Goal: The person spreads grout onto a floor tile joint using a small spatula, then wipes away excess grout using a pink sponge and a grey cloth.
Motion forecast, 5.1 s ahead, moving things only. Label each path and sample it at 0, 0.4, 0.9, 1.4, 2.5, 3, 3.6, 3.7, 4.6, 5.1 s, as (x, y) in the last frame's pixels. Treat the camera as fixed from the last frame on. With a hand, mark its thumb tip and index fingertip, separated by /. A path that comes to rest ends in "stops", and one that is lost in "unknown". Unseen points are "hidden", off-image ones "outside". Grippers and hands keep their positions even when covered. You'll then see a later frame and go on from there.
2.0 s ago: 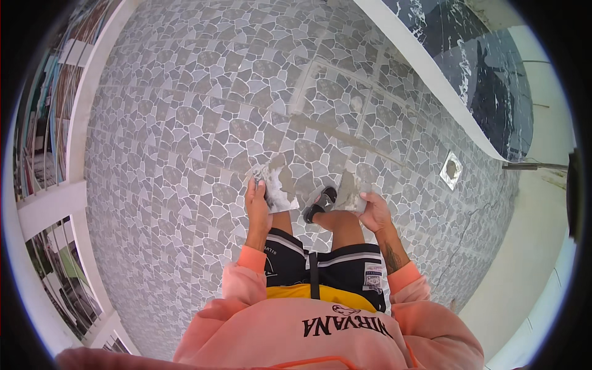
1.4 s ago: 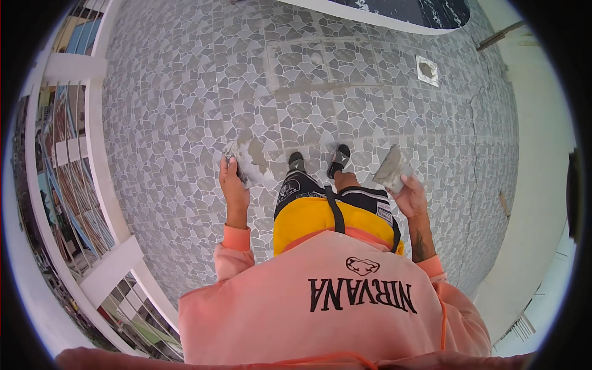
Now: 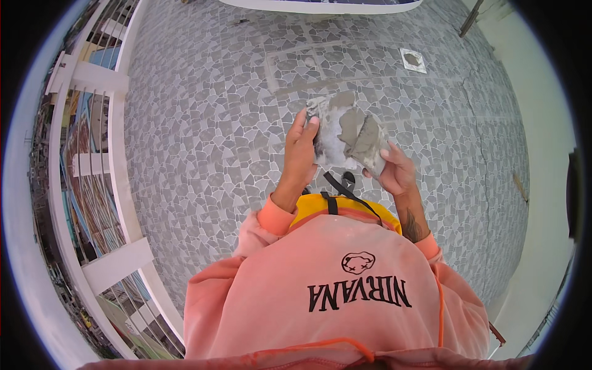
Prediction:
wide grout-smeared metal scraper: (331, 128) (306, 122) (298, 115) (305, 106) (314, 107) (302, 96) (309, 93) (310, 94) (320, 102) (320, 101)
small dark grey putty spatula: (369, 145) (351, 129) (354, 117) (352, 104) (348, 99) (372, 96) (352, 103) (352, 114) (382, 109) (368, 122)
left hand: (317, 120)/(316, 106) (287, 114)/(286, 98) (280, 108)/(283, 94) (284, 105)/(288, 93) (296, 104)/(292, 87) (281, 97)/(273, 82) (293, 92)/(291, 78) (294, 93)/(292, 78) (302, 93)/(292, 78) (301, 94)/(290, 78)
right hand: (386, 150)/(370, 133) (367, 130)/(349, 117) (368, 117)/(355, 103) (360, 122)/(358, 94) (366, 114)/(349, 94) (382, 107)/(382, 86) (364, 123)/(361, 101) (361, 131)/(354, 112) (401, 119)/(385, 102) (387, 127)/(375, 114)

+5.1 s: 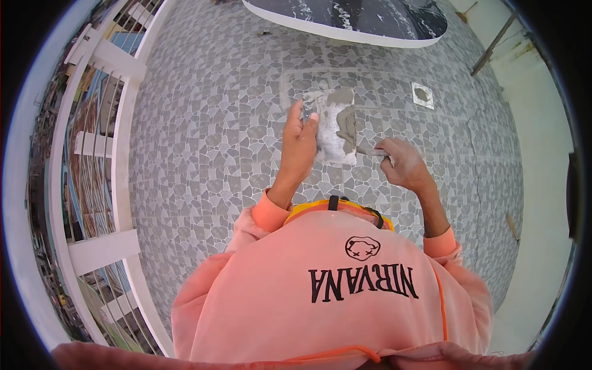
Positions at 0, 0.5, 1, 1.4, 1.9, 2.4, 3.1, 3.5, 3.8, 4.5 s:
wide grout-smeared metal scraper: (331, 126) (330, 123) (337, 134) (339, 129) (364, 127) (410, 124) (454, 136) (444, 113) (457, 114) (466, 123)
small dark grey putty spatula: (373, 152) (387, 133) (360, 138) (393, 137) (412, 141) (441, 152) (465, 184) (472, 176) (488, 172) (506, 145)
left hand: (315, 117)/(307, 101) (312, 122)/(307, 108) (323, 129)/(323, 115) (323, 124)/(324, 110) (352, 120)/(354, 108) (401, 117)/(402, 108) (452, 126)/(447, 117) (440, 103)/(433, 96) (452, 105)/(447, 98) (466, 118)/(456, 112)
right hand: (390, 158)/(380, 145) (389, 151)/(396, 133) (373, 160)/(370, 135) (393, 155)/(397, 139) (417, 154)/(419, 136) (439, 166)/(448, 151) (460, 194)/(468, 181) (472, 184)/(473, 179) (488, 177)/(488, 174) (508, 151)/(507, 147)

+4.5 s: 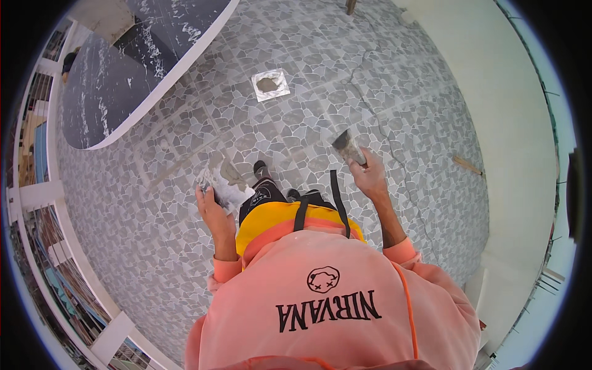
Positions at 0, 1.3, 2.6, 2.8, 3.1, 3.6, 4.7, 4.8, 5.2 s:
wide grout-smeared metal scraper: (225, 183) (283, 54) (284, 57) (279, 57) (275, 55) (271, 58) (270, 44) (266, 52) (265, 73)
small dark grey putty spatula: (349, 148) (380, 71) (376, 76) (374, 75) (370, 73) (369, 79) (334, 43) (323, 47) (279, 61)
left hand: (210, 188)/(202, 178) (267, 50)/(261, 47) (270, 52)/(262, 49) (265, 52)/(258, 49) (261, 52)/(253, 49) (254, 53)/(249, 52) (262, 42)/(253, 41) (259, 50)/(250, 49) (259, 70)/(258, 73)
right hand: (353, 160)/(354, 149) (382, 82)/(383, 75) (378, 86)/(379, 78) unknown

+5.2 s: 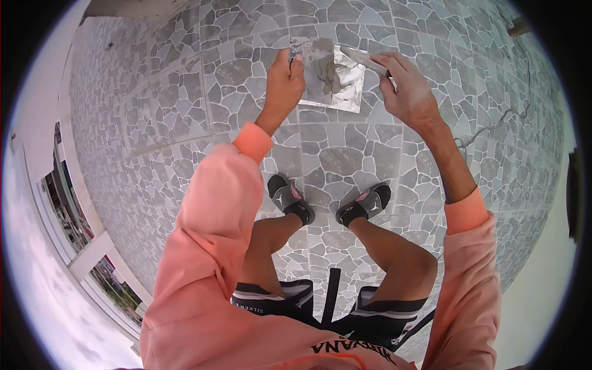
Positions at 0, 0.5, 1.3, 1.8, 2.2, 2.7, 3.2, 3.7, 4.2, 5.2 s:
wide grout-smeared metal scraper: (314, 70) (313, 57) (313, 54) (302, 51) (295, 50) (322, 73) (321, 71) (291, 63) (277, 76) (324, 87)
small dark grey putty spatula: (364, 61) (320, 47) (318, 57) (317, 68) (330, 72) (336, 70) (333, 70) (351, 64) (319, 44) (361, 74)
left hand: (299, 58)/(294, 61) (302, 40)/(306, 43) (301, 39)/(306, 43) (292, 38)/(294, 46) (284, 40)/(281, 41) (314, 62)/(301, 52) (316, 69)/(306, 59) (284, 59)/(277, 55) (271, 71)/(266, 69) (309, 91)/(322, 85)
right hand: (386, 77)/(377, 58) (341, 52)/(329, 45) (335, 59)/(322, 54) (337, 69)/(321, 66) (342, 76)/(337, 71) (334, 68)/(337, 70) (330, 66)/(334, 67) (354, 63)/(352, 57) (329, 48)/(318, 44) (374, 79)/(368, 70)

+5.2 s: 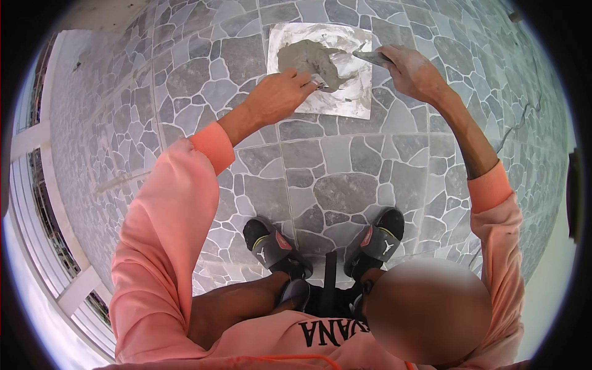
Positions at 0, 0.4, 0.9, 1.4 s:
wide grout-smeared metal scraper: (315, 81) (314, 69) (326, 89) (318, 97)
small dark grey putty spatula: (371, 57) (368, 62) (365, 66) (366, 70)
right hand: (392, 64)/(381, 52) (390, 69)/(380, 57) (386, 71)/(377, 62) (388, 76)/(377, 63)

